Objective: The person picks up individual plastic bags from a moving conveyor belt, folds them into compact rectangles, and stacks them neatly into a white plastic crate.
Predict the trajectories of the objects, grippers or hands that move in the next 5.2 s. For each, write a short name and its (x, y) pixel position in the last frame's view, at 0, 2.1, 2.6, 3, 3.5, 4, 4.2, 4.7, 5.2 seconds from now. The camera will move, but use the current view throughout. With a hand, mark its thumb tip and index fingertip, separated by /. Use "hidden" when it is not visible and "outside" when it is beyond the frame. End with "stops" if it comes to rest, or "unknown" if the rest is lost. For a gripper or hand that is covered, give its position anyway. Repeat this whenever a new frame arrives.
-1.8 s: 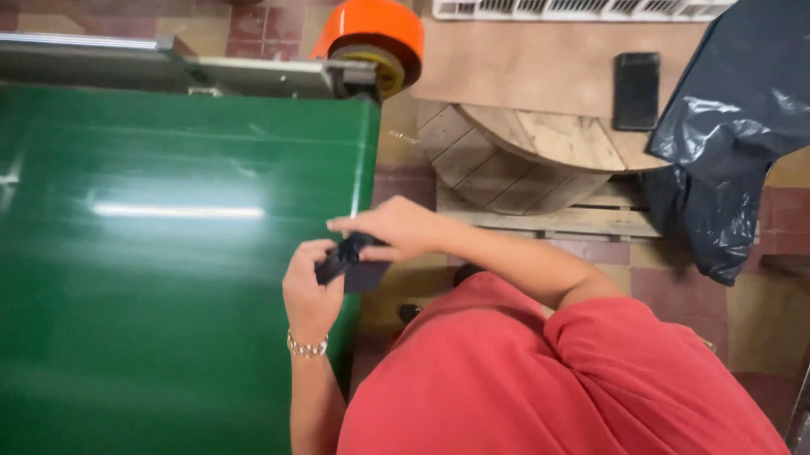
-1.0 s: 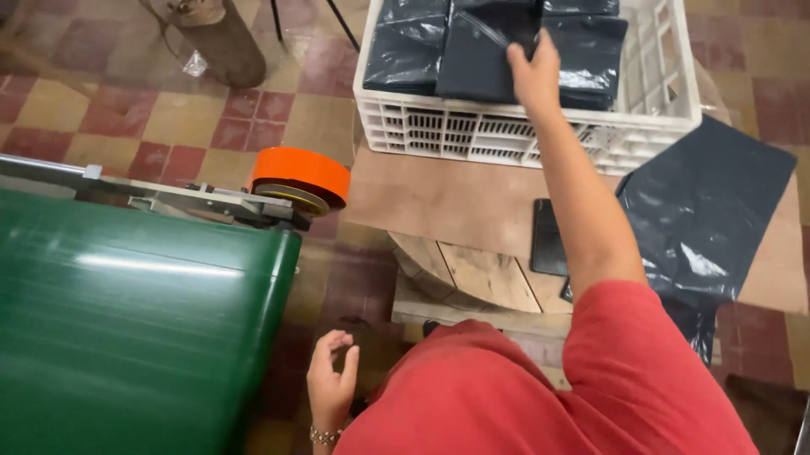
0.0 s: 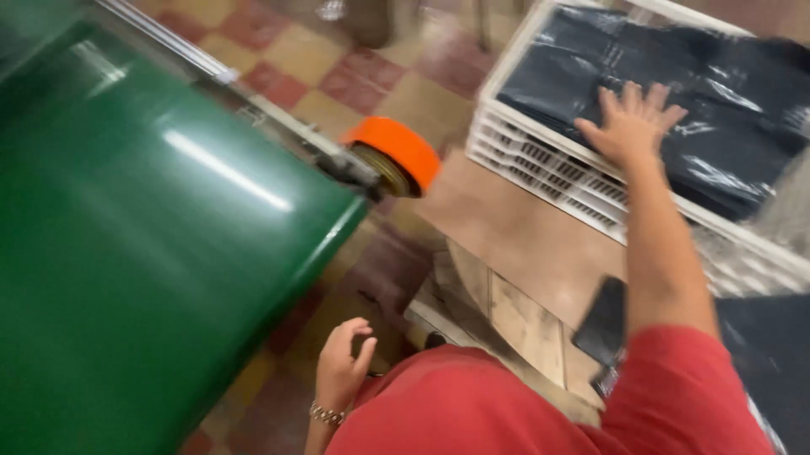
black plastic bag: hidden hidden outside outside (159, 238) (165, 247) (165, 247) (160, 259) (164, 252)
left hand: (371, 339)/(366, 324) outside unknown
right hand: (578, 121)/(605, 89) (162, 337)/(156, 341) (181, 309)/(176, 312) (235, 270)/(235, 252) (275, 251)/(296, 222) (287, 262)/(305, 239) (287, 263)/(307, 239) (291, 272)/(308, 254) (155, 158)/(168, 190)

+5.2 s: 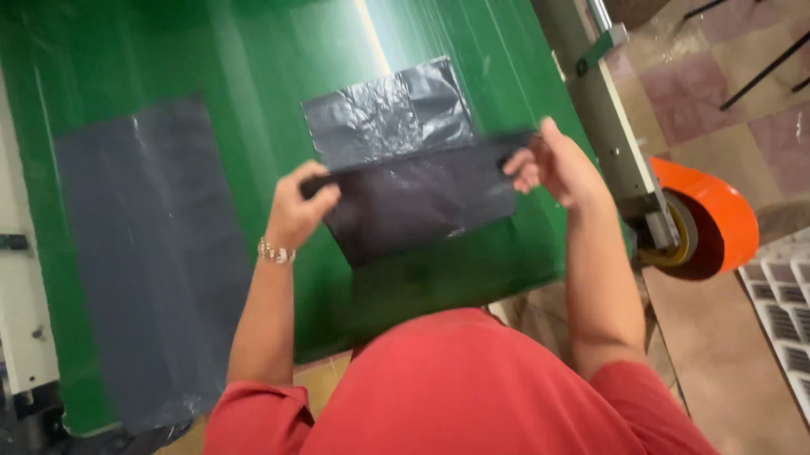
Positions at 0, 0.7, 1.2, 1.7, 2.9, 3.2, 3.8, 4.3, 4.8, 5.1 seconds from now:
black plastic bag: (411, 171) (404, 154) (403, 152) (407, 182) (423, 204) (436, 202) stops
black plastic bag: (154, 259) (154, 259) (154, 259) (154, 259) (154, 259) (154, 259) (154, 259) (164, 260) (165, 255) (174, 213)
left hand: (339, 193)/(335, 184) (329, 104)/(315, 93) (341, 132)/(368, 135) (315, 185)/(324, 178) (400, 255)/(389, 253) (389, 188)/(406, 216) (400, 206)/(381, 193) (287, 380)/(252, 346) (112, 409)/(105, 399) (27, 265)/(11, 263)
right hand: (545, 120)/(510, 146) (438, 76)/(455, 49) (431, 78)/(434, 67) (490, 182)/(481, 179) (407, 263)/(396, 238) (449, 243)/(450, 251) (486, 221)/(478, 215) (326, 365)/(292, 360) (228, 377)/(224, 372) (198, 223)/(197, 213)

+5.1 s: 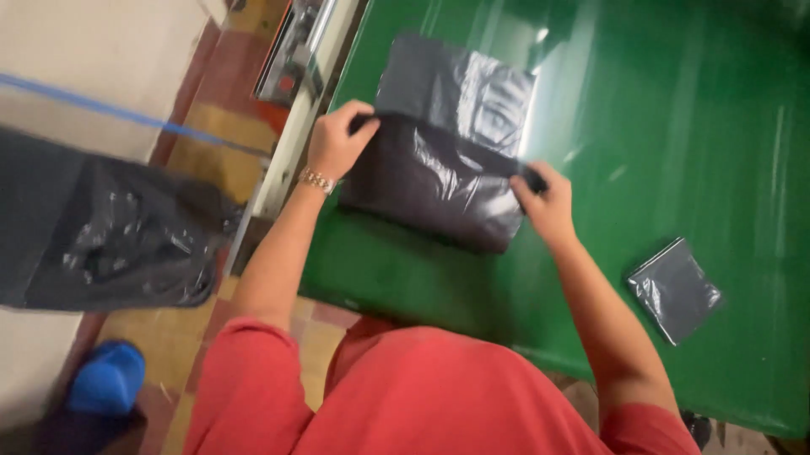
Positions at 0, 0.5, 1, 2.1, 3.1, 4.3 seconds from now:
black plastic bag: (443, 149) (444, 136) (443, 127) (424, 153) (440, 195) (634, 260)
left hand: (376, 127)/(372, 117) (415, 42)/(410, 38) (429, 57)/(442, 79) (409, 169)/(400, 121) (427, 169)/(414, 171) (671, 250)/(657, 240)
right hand: (512, 182)/(521, 174) (515, 84)/(528, 66) (509, 80)/(517, 67) (460, 166)/(490, 129) (464, 219)/(462, 205) (699, 301)/(747, 296)

